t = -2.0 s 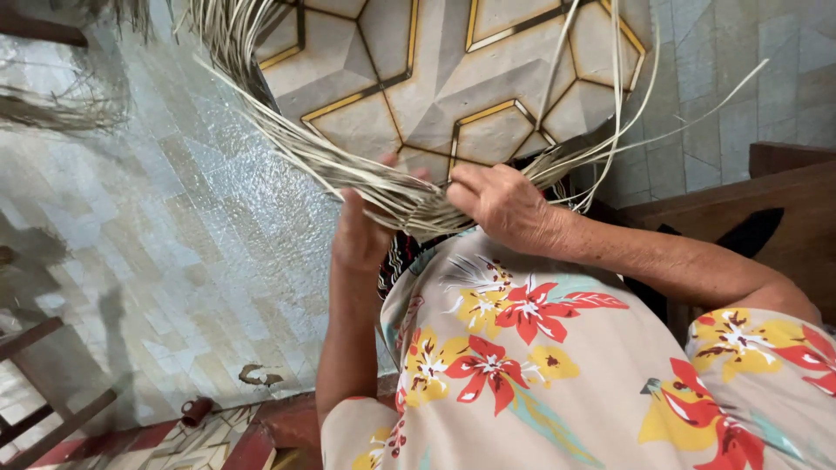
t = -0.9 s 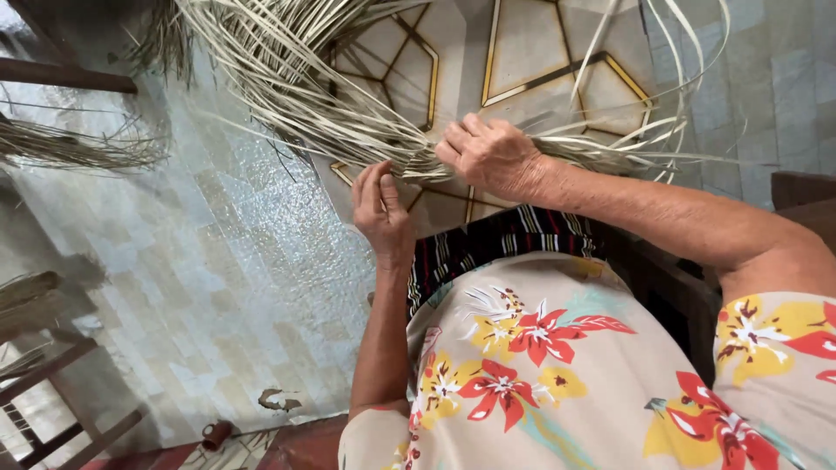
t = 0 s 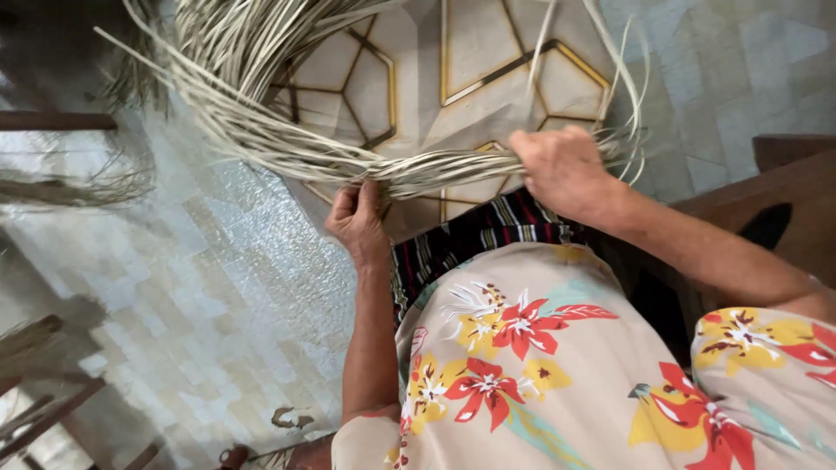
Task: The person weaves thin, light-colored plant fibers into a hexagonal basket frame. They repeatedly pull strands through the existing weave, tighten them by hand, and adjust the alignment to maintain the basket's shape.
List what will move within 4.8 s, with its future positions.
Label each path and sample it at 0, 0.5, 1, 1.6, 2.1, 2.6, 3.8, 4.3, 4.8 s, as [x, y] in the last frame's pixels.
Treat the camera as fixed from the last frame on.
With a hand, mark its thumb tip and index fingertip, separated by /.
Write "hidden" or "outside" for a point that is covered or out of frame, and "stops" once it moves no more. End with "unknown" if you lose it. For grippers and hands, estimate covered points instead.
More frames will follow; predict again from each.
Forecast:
woven piece with long pale plant fibers: [379, 174] [384, 164] [379, 180] [395, 166] [401, 189] [433, 179] [380, 186] [371, 183] [385, 180]
left hand: [368, 181]/[368, 193] [377, 178]/[376, 189] [356, 191]/[354, 181] [382, 158]/[386, 167] [344, 214]/[386, 203] [248, 35]/[208, 8] [381, 198]/[376, 199] [375, 199]/[367, 196] [376, 202]/[357, 187]
right hand: [529, 174]/[524, 158] [714, 145]/[735, 80] [413, 210]/[402, 188] [405, 179]/[407, 173] [417, 202]/[410, 199] [443, 192]/[444, 193] [442, 215]/[431, 192] [596, 35]/[601, 67] [401, 199]/[401, 174]

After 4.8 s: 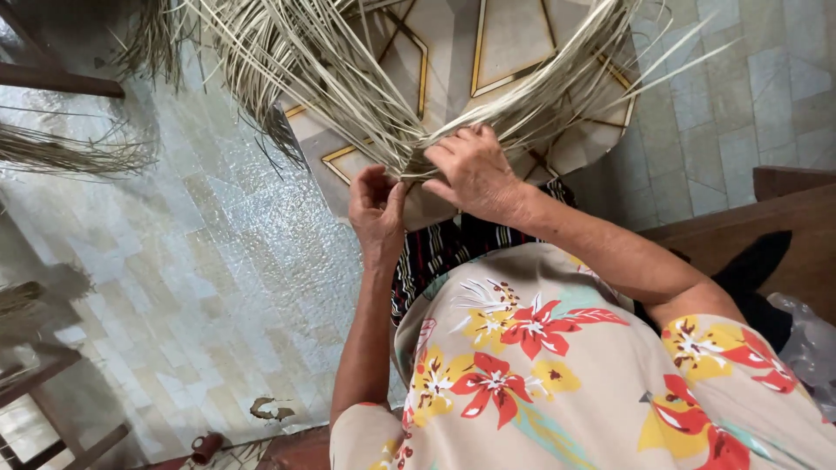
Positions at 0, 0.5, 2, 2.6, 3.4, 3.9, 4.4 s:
woven piece with long pale plant fibers: [413, 159] [417, 156] [431, 155] [433, 155] [434, 153] [433, 154] [422, 157]
left hand: [403, 180]/[385, 162] [407, 176]/[404, 165] [417, 179]/[417, 170] [421, 179]/[421, 168] [439, 178]/[426, 136] [422, 181]/[425, 150] [415, 154]/[411, 149]
right hand: [426, 180]/[428, 156] [426, 165]/[431, 162] [448, 156]/[448, 142] [440, 137]/[454, 151] [440, 148]/[445, 144] [592, 1]/[624, 17] outside/[640, 7]

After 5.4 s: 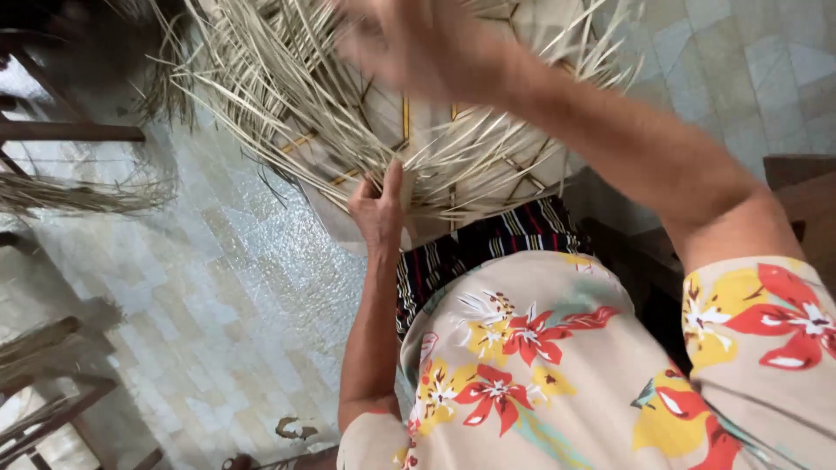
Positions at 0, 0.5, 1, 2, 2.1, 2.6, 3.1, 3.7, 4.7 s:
left hand: [396, 163]/[388, 194] [368, 196]/[367, 193] [399, 199]/[404, 193] [395, 196]/[392, 194] [394, 196]/[391, 192] [392, 191]/[392, 191] [394, 192]/[391, 198] [393, 193]/[388, 194] [397, 184]/[396, 194]
right hand: [352, 92]/[368, 97] [416, 207]/[407, 201] [420, 196]/[415, 197] [412, 191]/[403, 185] [408, 189]/[397, 187] [393, 195]/[396, 190] [521, 89]/[565, 52] [400, 196]/[387, 190] [357, 310]/[357, 309]

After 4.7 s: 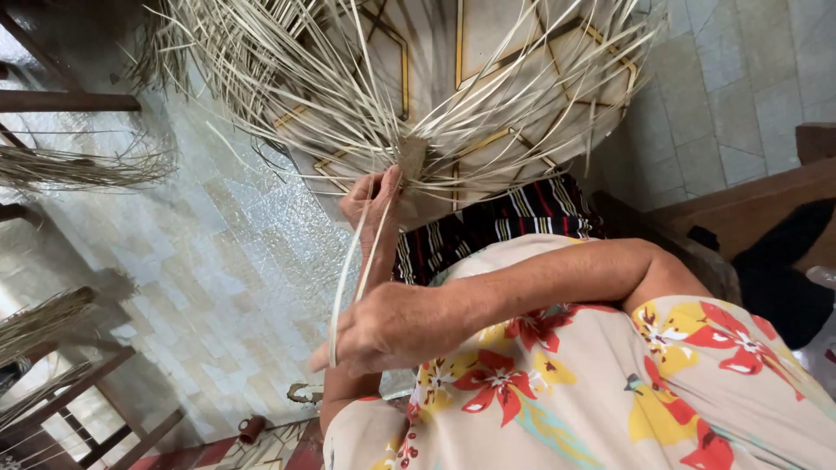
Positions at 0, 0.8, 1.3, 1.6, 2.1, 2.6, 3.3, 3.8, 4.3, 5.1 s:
single pale fiber strand: [346, 268] [492, 225] [324, 214] [195, 356] hidden hidden hidden hidden hidden hidden
left hand: [398, 169]/[397, 180] [384, 183]/[394, 161] [394, 222]/[400, 199] [392, 182]/[379, 174] [400, 184]/[393, 184] [399, 188]/[397, 185] [397, 189]/[398, 184] [394, 177]/[389, 176] [394, 183]/[396, 183] [404, 187]/[402, 188]
right hand: [354, 305]/[353, 303] [412, 192]/[413, 184] [351, 237]/[311, 238] [408, 182]/[408, 170] [418, 182]/[416, 181] [409, 177]/[405, 174] [400, 179]/[399, 179] [393, 175]/[392, 171] [396, 197]/[397, 196] [410, 182]/[400, 183]

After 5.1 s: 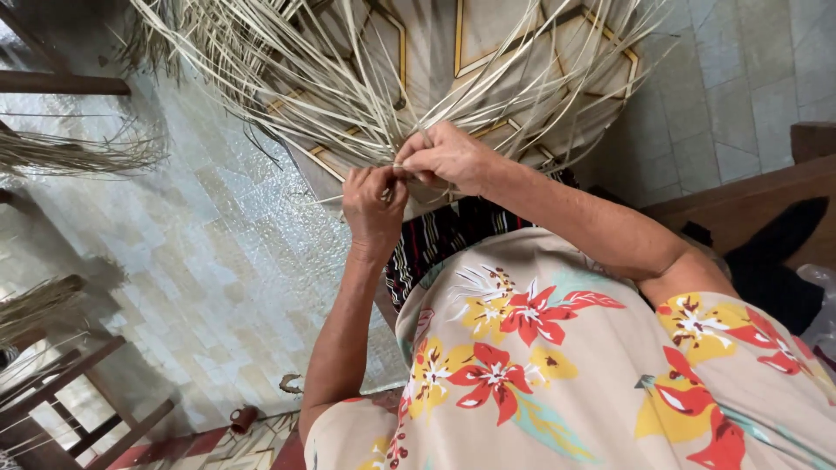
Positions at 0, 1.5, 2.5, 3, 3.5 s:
woven piece with long pale plant fibers: [400, 151] [409, 141] [412, 136] [404, 135] [404, 135]
left hand: [400, 175]/[399, 175] [402, 159]/[402, 167] [400, 156]/[393, 159] [404, 156]/[394, 156] [398, 148]/[399, 155]
right hand: [406, 169]/[397, 170] [422, 176]/[418, 172] [426, 175]/[418, 167] [405, 156]/[395, 148] [406, 155]/[411, 157]

